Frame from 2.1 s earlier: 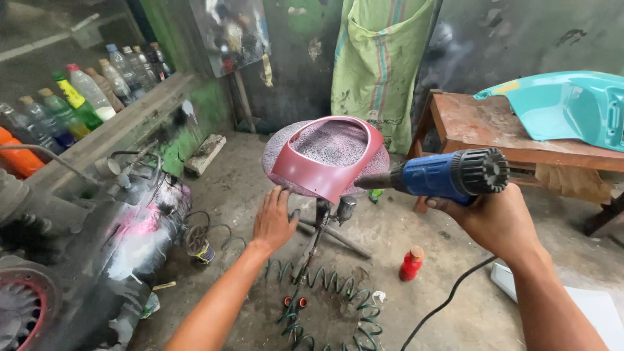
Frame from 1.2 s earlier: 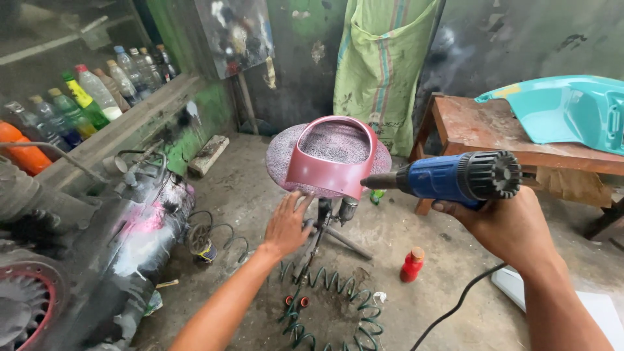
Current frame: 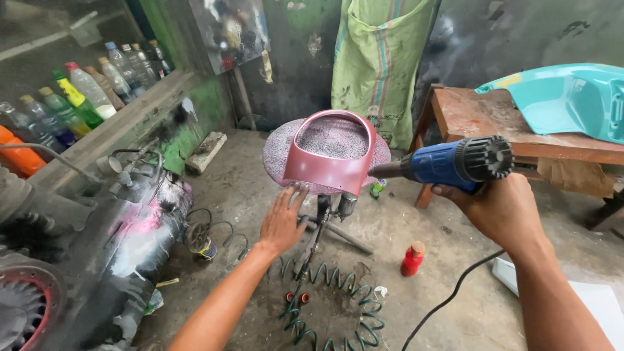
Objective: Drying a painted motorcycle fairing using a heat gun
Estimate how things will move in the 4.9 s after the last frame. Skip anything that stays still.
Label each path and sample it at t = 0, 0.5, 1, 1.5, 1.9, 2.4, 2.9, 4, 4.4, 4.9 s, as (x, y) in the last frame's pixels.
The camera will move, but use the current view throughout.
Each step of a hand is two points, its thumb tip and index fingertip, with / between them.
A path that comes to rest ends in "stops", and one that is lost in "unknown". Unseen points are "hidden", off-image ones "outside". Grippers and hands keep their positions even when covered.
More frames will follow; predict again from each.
blue and black heat gun: (447, 164) (453, 162) (456, 164) (454, 173) (453, 173) (452, 171) (456, 167) (466, 158) stops
left hand: (307, 219)/(305, 189) (308, 220)/(306, 188) (315, 223)/(315, 191) (319, 223)/(322, 194) (310, 220)/(314, 194) (299, 209)/(286, 178) (303, 211)/(289, 179) (322, 219)/(315, 189) (325, 220)/(316, 188) (332, 222)/(331, 190)
right hand: (439, 190)/(467, 182) (443, 187)/(467, 167) (445, 192)/(468, 178) (445, 205)/(466, 189) (444, 206)/(459, 183) (442, 201)/(458, 171) (443, 196)/(468, 170) (451, 185)/(483, 168) (447, 186)/(477, 171) (447, 184)/(475, 165)

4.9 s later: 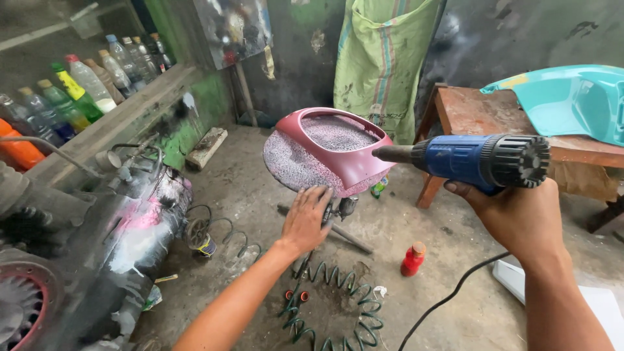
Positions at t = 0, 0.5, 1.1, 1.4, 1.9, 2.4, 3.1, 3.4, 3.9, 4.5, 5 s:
blue and black heat gun: (468, 161) (460, 162) (448, 163) (453, 162) (461, 166) (474, 162) (459, 167) (455, 163) (452, 161) (458, 161) (449, 160)
left hand: (333, 221)/(332, 189) (293, 208)/(284, 174) (298, 210)/(292, 178) (304, 213)/(297, 179) (303, 212)/(297, 180) (303, 212)/(297, 180) (312, 217)/(309, 184) (325, 221)/(325, 190) (325, 218)/(326, 189) (299, 208)/(293, 177) (309, 215)/(306, 183)
right hand: (452, 187)/(481, 167) (448, 190)/(481, 176) (437, 189)/(466, 177) (443, 186)/(472, 177) (450, 195)/(478, 182) (463, 190)/(501, 193) (447, 196)/(480, 188) (443, 188)/(473, 179) (444, 187)/(473, 179) (449, 187)/(480, 183) (439, 184)/(469, 177)

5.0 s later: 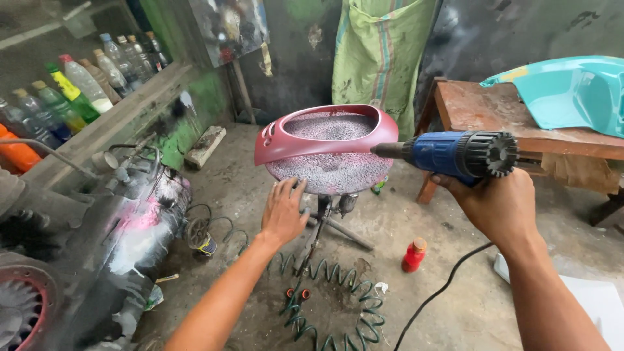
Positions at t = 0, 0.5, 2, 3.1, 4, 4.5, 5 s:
blue and black heat gun: (449, 155) (446, 151) (422, 156) (423, 156) (421, 159) (436, 155) (434, 161)
pink motorcycle fairing: (327, 136) (325, 136) (319, 143) (317, 143) (317, 144) (313, 149) (315, 151)
left hand: (309, 212)/(305, 180) (316, 214)/(316, 182) (332, 228)/(333, 192) (340, 232)/(336, 195) (347, 239)/(343, 202) (356, 225)/(360, 210) (258, 168)/(259, 166)
right hand: (438, 179)/(470, 171) (435, 173)/(463, 163) (416, 166)/(427, 183) (418, 175)/(430, 180) (413, 180)/(432, 171) (427, 181)/(454, 163) (424, 191)/(431, 186)

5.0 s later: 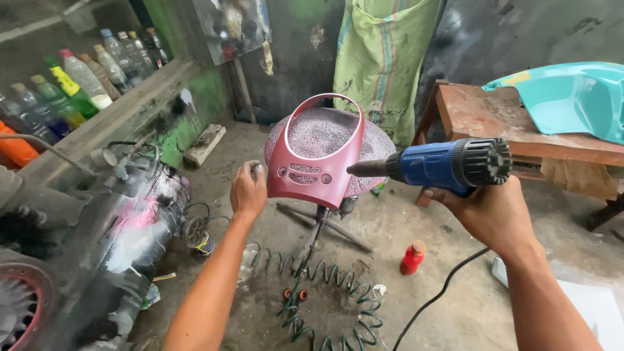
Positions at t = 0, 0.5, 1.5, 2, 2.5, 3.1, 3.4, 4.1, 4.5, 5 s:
blue and black heat gun: (437, 166) (437, 173) (443, 164) (436, 164) (455, 175) (487, 162) (499, 160) (503, 165) (491, 170) (483, 168)
pink motorcycle fairing: (316, 152) (317, 152) (322, 153) (325, 155) (325, 154) (332, 154) stops
left hand: (258, 168)/(259, 166) (259, 162)/(262, 162) (271, 175)/(275, 184) (276, 182)/(276, 177) (278, 183)/(276, 176) (310, 194)/(299, 192) (319, 201)/(314, 196) (329, 204)/(326, 198) (328, 204)/(327, 198) (327, 209)/(326, 198)
right hand: (426, 195)/(434, 190) (427, 204)/(450, 187) (432, 192)/(456, 155) (426, 194)/(451, 179) (448, 206)/(464, 185) (480, 190)/(507, 184) (499, 186)/(520, 193) (495, 182)/(506, 195) (486, 196)/(503, 200) (473, 198)/(498, 186)

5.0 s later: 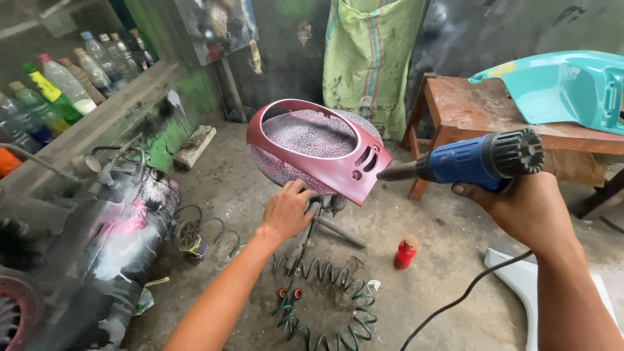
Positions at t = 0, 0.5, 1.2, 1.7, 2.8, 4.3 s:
blue and black heat gun: (467, 161) (445, 163) (450, 164) (449, 170) (456, 159) (431, 149)
left hand: (316, 207)/(315, 196) (314, 213)/(315, 188) (309, 211)/(310, 185) (306, 209)/(309, 185) (274, 199)/(276, 176) (302, 211)/(303, 183)
right hand: (458, 192)/(482, 178) (440, 195)/(459, 178) (443, 195)/(474, 184) (445, 204)/(465, 182) (449, 189)/(481, 185) (420, 177)/(451, 169)

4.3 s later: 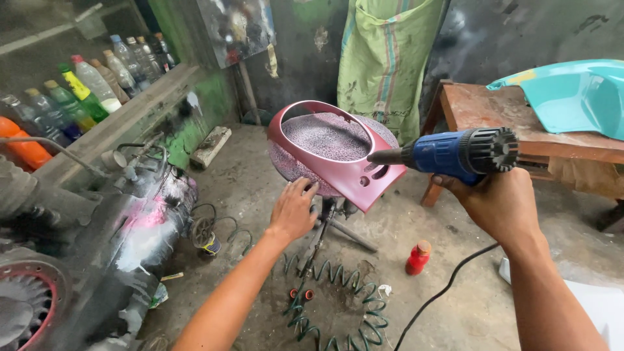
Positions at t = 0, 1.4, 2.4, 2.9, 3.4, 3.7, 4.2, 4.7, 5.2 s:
blue and black heat gun: (449, 153) (461, 159) (436, 162) (442, 163) (471, 160) (485, 160) (482, 157) (456, 158) (439, 162)
left hand: (317, 212)/(318, 184) (307, 204)/(307, 177) (332, 216)/(333, 188) (333, 219)/(339, 189) (324, 217)/(334, 189) (320, 218)/(329, 190) (317, 219)/(320, 187) (333, 229)/(338, 194) (339, 227)/(337, 194)
right hand: (438, 180)/(469, 173) (454, 184)/(481, 182) (429, 187)/(451, 188) (436, 190)/(464, 184) (461, 187)/(491, 175) (477, 184)/(509, 185) (472, 182)/(501, 178) (450, 185)/(474, 169) (431, 190)/(459, 189)

